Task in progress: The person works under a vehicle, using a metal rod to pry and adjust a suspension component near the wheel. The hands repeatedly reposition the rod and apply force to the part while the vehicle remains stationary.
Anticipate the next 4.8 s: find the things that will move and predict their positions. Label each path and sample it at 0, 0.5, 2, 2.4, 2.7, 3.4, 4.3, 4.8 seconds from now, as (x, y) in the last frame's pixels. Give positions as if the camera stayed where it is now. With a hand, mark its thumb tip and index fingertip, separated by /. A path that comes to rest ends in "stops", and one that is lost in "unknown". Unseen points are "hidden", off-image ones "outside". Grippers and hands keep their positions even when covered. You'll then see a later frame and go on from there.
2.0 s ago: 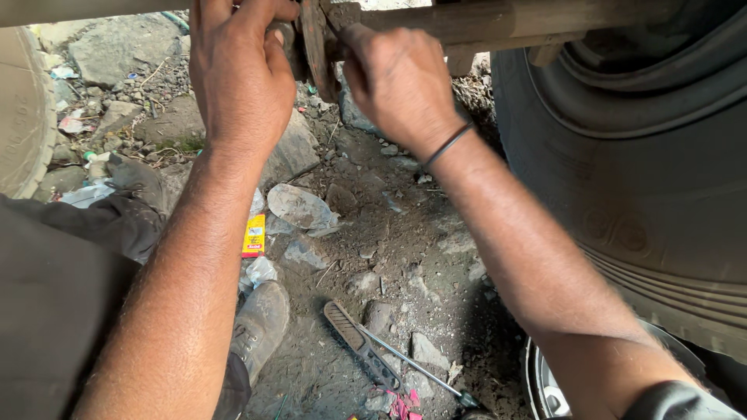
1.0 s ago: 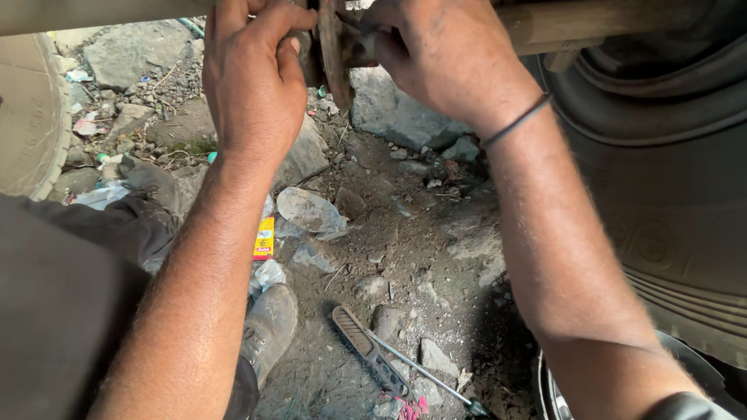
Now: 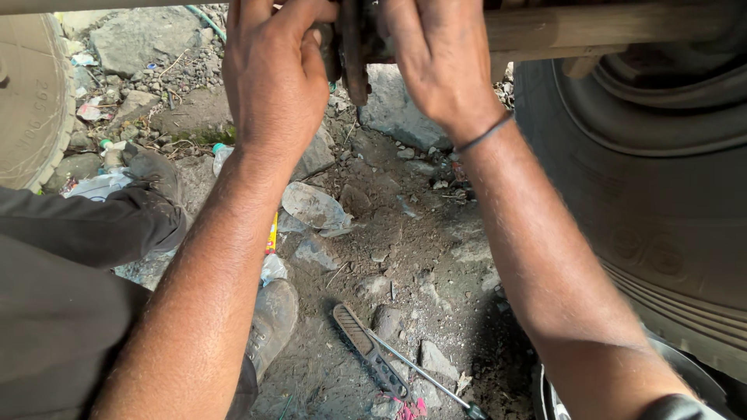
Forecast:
thin flat metal rod: hidden hidden (447, 3) (432, 8) (443, 1) (443, 14) (409, 14) (405, 14)
right hand: outside/(395, 26) outside/(416, 19) outside outside outside (477, 8)/(477, 3) (439, 8)/(438, 17) (423, 22)/(422, 16)

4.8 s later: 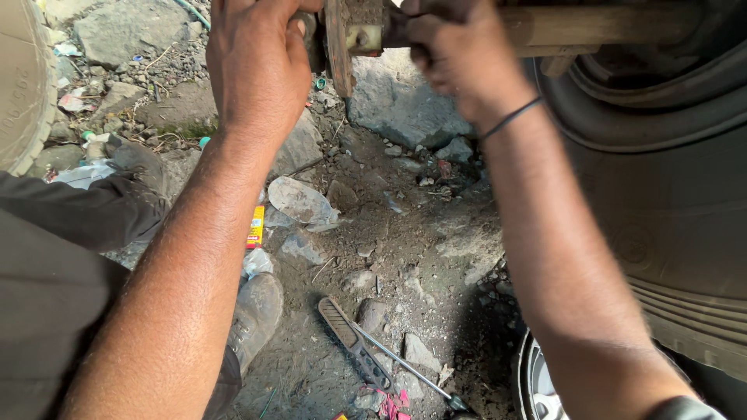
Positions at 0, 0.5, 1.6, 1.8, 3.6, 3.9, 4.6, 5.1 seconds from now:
thin flat metal rod: (398, 12) (499, 14) (438, 48) (453, 45) (405, 58) (372, 76) (368, 77) (429, 25)
right hand: (416, 21)/(415, 14) (502, 22)/(507, 1) (455, 74)/(448, 85) (470, 76)/(464, 78) (408, 70)/(384, 74) (386, 92)/(378, 98) (376, 94)/(366, 104) (456, 24)/(457, 18)

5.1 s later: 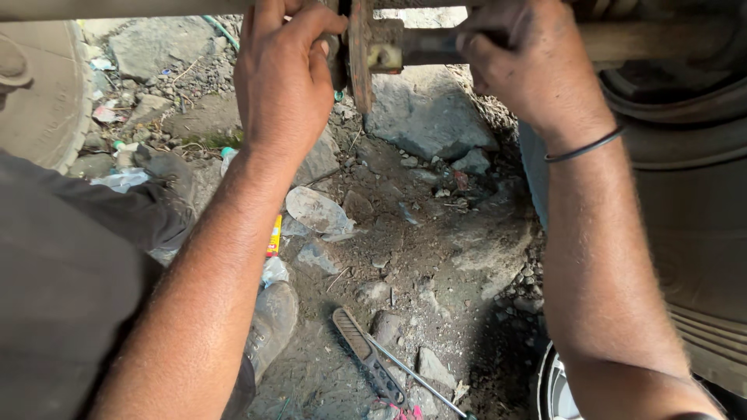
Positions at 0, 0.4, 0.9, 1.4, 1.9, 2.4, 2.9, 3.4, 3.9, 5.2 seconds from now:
thin flat metal rod: (441, 43) (399, 41) (378, 52) (383, 96) (380, 55) (386, 18) (380, 7) outside hidden (386, 12)
left hand: (317, 51)/(333, 31) (315, 49)/(334, 29) (313, 46)/(324, 37) (316, 46)/(330, 31) (323, 49)/(336, 34) (320, 50)/(336, 39) (322, 48)/(337, 37) (330, 50)/(349, 26) (333, 53)/(355, 28) (355, 61)/(342, 39)
right hand: (468, 42)/(470, 37) (425, 41)/(426, 38) (396, 80)/(393, 63) (395, 82)/(398, 59) (391, 72)/(393, 60) (401, 41)/(395, 29) (394, 19)/(387, 6) (401, 20)/(398, 5) (407, 6)/outside (399, 16)/(408, 14)

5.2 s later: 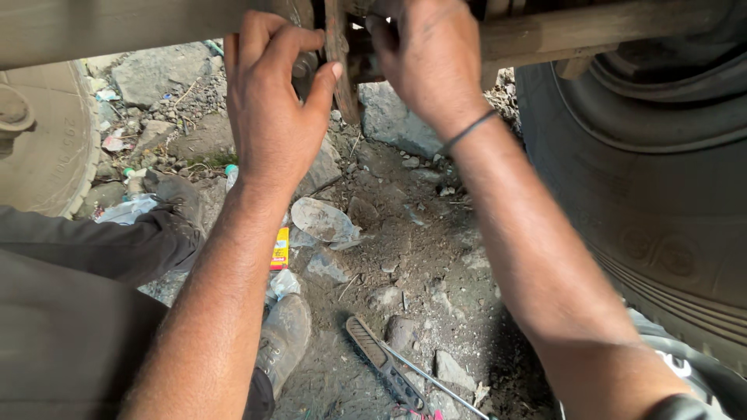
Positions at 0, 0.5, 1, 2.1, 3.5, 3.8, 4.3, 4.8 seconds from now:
thin flat metal rod: (358, 21) hidden hidden hidden (321, 4) (321, 11) hidden hidden
left hand: (331, 74)/(313, 55) (329, 74)/(313, 55) (331, 72)/(313, 52) (341, 73)/(304, 48) (325, 70)/(290, 49) (332, 70)/(287, 48) (325, 66)/(288, 47) (326, 72)/(284, 41)

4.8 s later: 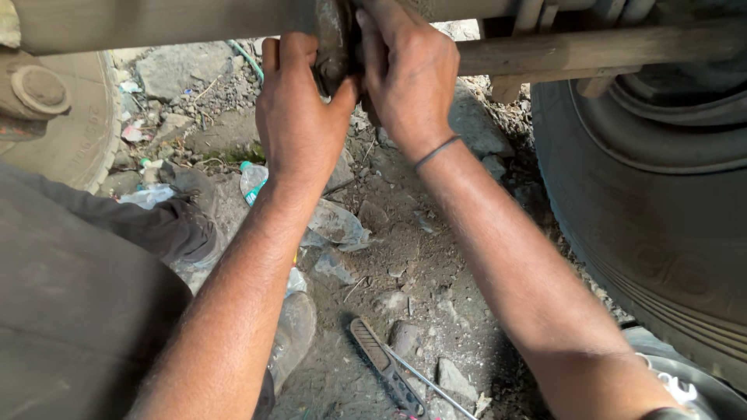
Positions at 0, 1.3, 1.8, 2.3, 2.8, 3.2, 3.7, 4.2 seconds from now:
thin flat metal rod: hidden hidden outside (355, 1) (360, 5) (364, 8) (355, 7) hidden
left hand: (352, 77)/(315, 45) (347, 73)/(314, 46) (354, 73)/(314, 48) (353, 75)/(315, 48) (356, 77)/(315, 45) (364, 82)/(315, 50) (360, 84)/(317, 50) (364, 88)/(319, 46)
right hand: (365, 18)/outside (357, 21)/(348, 3) (365, 13)/outside (368, 7)/outside outside (385, 6)/(382, 5) (372, 22)/(372, 23) (378, 26)/(378, 28)

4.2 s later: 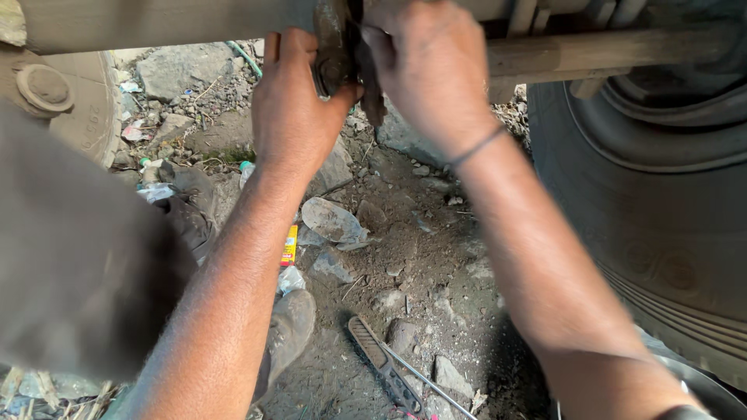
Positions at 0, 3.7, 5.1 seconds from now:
left hand: (357, 87)/(313, 46) (333, 71)/(304, 47) (322, 57)/(311, 45)
right hand: (370, 27)/(370, 29) outside/(354, 6) (388, 16)/(386, 19)

